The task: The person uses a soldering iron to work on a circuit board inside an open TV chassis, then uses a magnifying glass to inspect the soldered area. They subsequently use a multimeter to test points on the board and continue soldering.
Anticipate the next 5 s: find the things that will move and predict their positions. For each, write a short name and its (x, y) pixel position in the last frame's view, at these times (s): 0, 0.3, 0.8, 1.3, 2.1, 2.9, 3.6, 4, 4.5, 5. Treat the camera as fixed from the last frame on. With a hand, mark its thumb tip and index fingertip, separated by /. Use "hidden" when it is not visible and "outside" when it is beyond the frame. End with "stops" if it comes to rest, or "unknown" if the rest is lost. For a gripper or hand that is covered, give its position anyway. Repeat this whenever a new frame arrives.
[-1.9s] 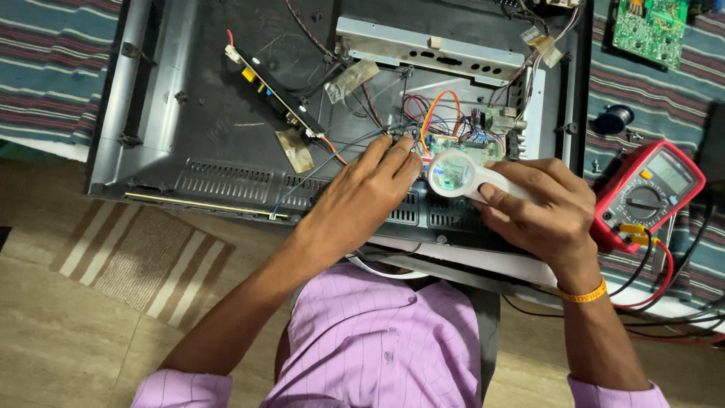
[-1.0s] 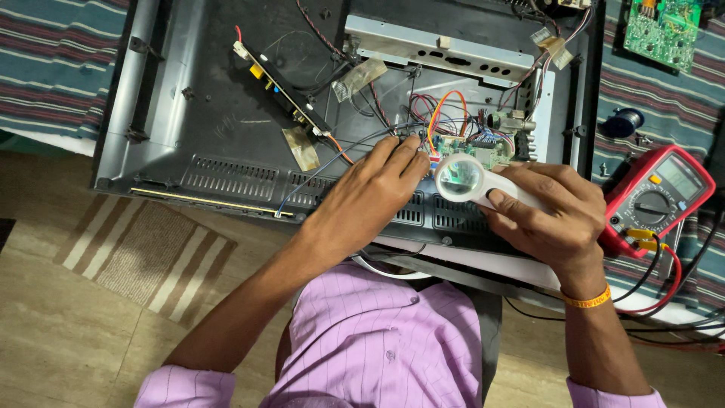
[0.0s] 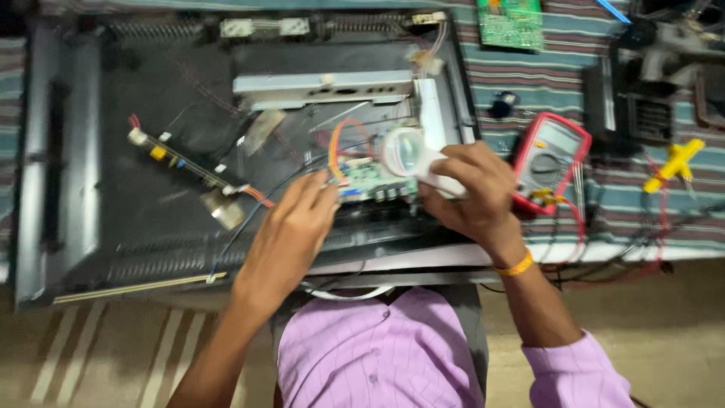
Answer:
white magnifying glass: (421, 163) (486, 155) (647, 209) (631, 207) stops
metal tweezers: (579, 187) (579, 187) (579, 187) (562, 189) (520, 194) (428, 208) (426, 212) (418, 220) (428, 221) (425, 221)
right hand: (423, 180)/(439, 162) (479, 172)/(509, 158) (628, 215)/(658, 206) (568, 161)/(581, 151) (507, 185)/(495, 172) (391, 191)/(394, 184) (384, 195)/(387, 189) (381, 196)/(384, 193) (385, 198)/(393, 197) (382, 196)/(386, 193)

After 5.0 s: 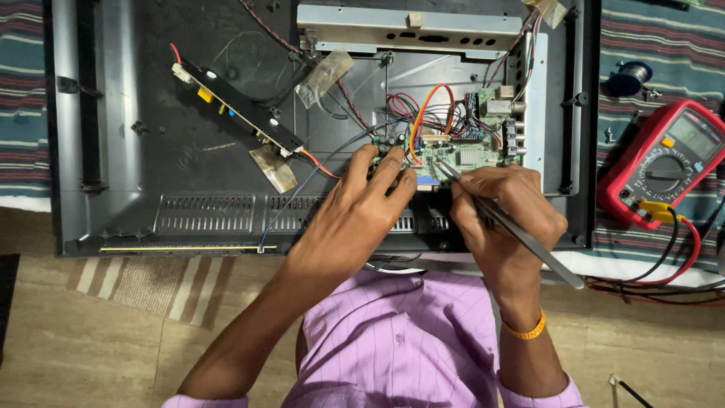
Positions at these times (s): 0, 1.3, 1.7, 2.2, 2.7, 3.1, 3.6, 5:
metal tweezers: (510, 226) (643, 259) (717, 263) (649, 234) stops
yellow probe with red lead: outside outside outside outside outside outside outside (366, 247)
yellow probe with black lead: outside outside outside outside outside outside outside (697, 355)
left hand: (385, 207)/(408, 171) (383, 192)/(406, 155) (380, 191)/(400, 160) (391, 201)/(393, 172) (391, 257)/(397, 228) (432, 288)/(440, 263) (435, 320)/(443, 302) (396, 260)/(395, 224)
right hand: (460, 185)/(470, 185) (607, 214)/(622, 218) (706, 265)/(698, 232) (678, 249)/(720, 253) outside outside outside (651, 317)/(633, 258)

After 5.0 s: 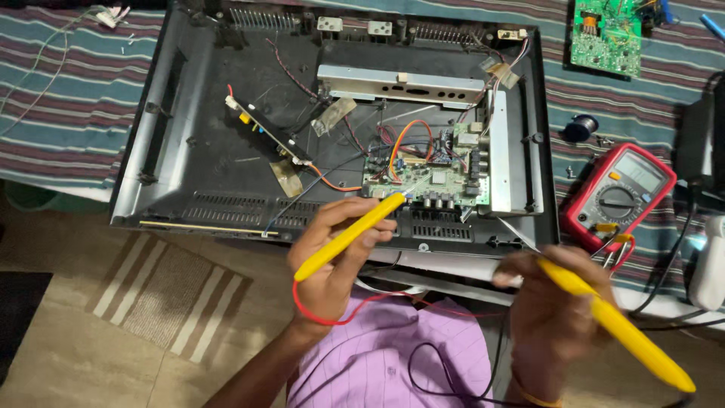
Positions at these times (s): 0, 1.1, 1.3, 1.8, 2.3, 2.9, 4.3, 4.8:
yellow probe with red lead: (349, 236) (361, 224) (361, 221) (371, 200) (363, 198) stops
yellow probe with black lead: (615, 324) (488, 231) (479, 226) (487, 233) (477, 234) (470, 232) (473, 233) (482, 238)
left hand: (366, 233)/(368, 207) (383, 201)/(378, 180) (390, 198)/(383, 177) (396, 180)/(390, 169) stops
right hand: (580, 296)/(565, 248) (452, 196)/(459, 183) (443, 193)/(451, 180) (449, 198)/(457, 192) (438, 203)/(447, 194) (431, 202)/(439, 194) (434, 202)/(442, 194) (439, 206)/(450, 198)

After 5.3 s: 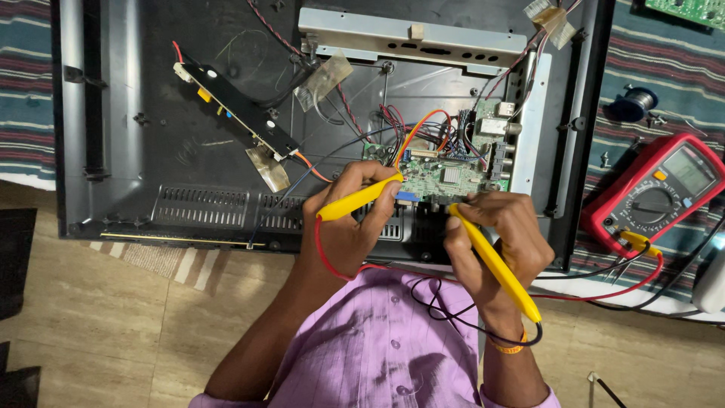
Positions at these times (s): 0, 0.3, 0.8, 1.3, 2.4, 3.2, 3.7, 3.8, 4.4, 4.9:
yellow probe with red lead: (358, 197) (359, 198) (359, 201) (360, 200) (321, 229) (329, 223) stops
left hand: (393, 187)/(386, 175) (393, 187)/(385, 175) (393, 190)/(387, 178) (393, 189)/(388, 176) (362, 201)/(349, 206) (365, 194)/(351, 202) stops

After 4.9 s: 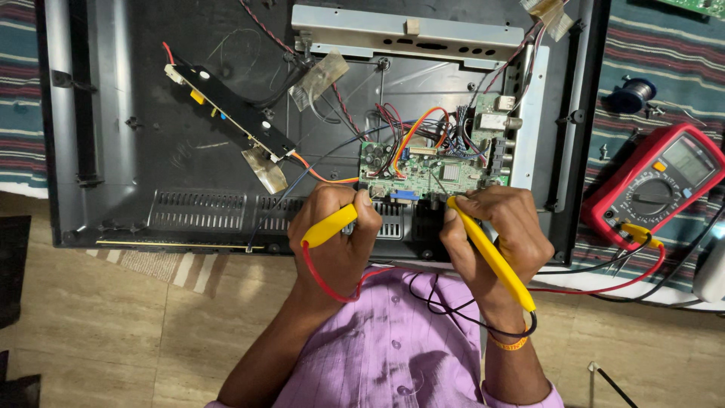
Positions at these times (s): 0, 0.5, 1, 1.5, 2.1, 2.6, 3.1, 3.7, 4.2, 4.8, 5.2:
yellow probe with black lead: (493, 254) (491, 253) (492, 254) (483, 250) (477, 249) (478, 250) (504, 250) (518, 254) (504, 255) (491, 252) (494, 250)
right hand: (453, 209)/(465, 203) (452, 208)/(466, 203) (452, 209)/(467, 205) (442, 207)/(454, 202) (437, 205)/(450, 202) (437, 207)/(447, 200) (455, 206)/(467, 205) (475, 203)/(483, 207) (458, 209)/(469, 206) (450, 204)/(460, 205) (452, 203)/(462, 203)

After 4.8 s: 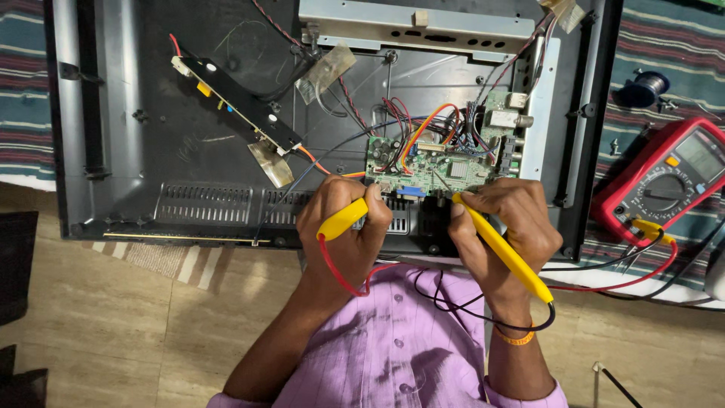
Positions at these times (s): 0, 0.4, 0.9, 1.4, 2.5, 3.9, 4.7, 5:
yellow probe with black lead: (503, 248) (506, 247) (506, 244) (502, 247) (502, 247) (497, 248) (498, 249) (525, 254)
right hand: (461, 201)/(471, 201) (462, 199)/(473, 199) (461, 199)/(473, 196) (457, 200)/(469, 200) (457, 200)/(470, 200) (453, 200)/(466, 201) (455, 205)/(465, 201) (480, 203)/(490, 205)

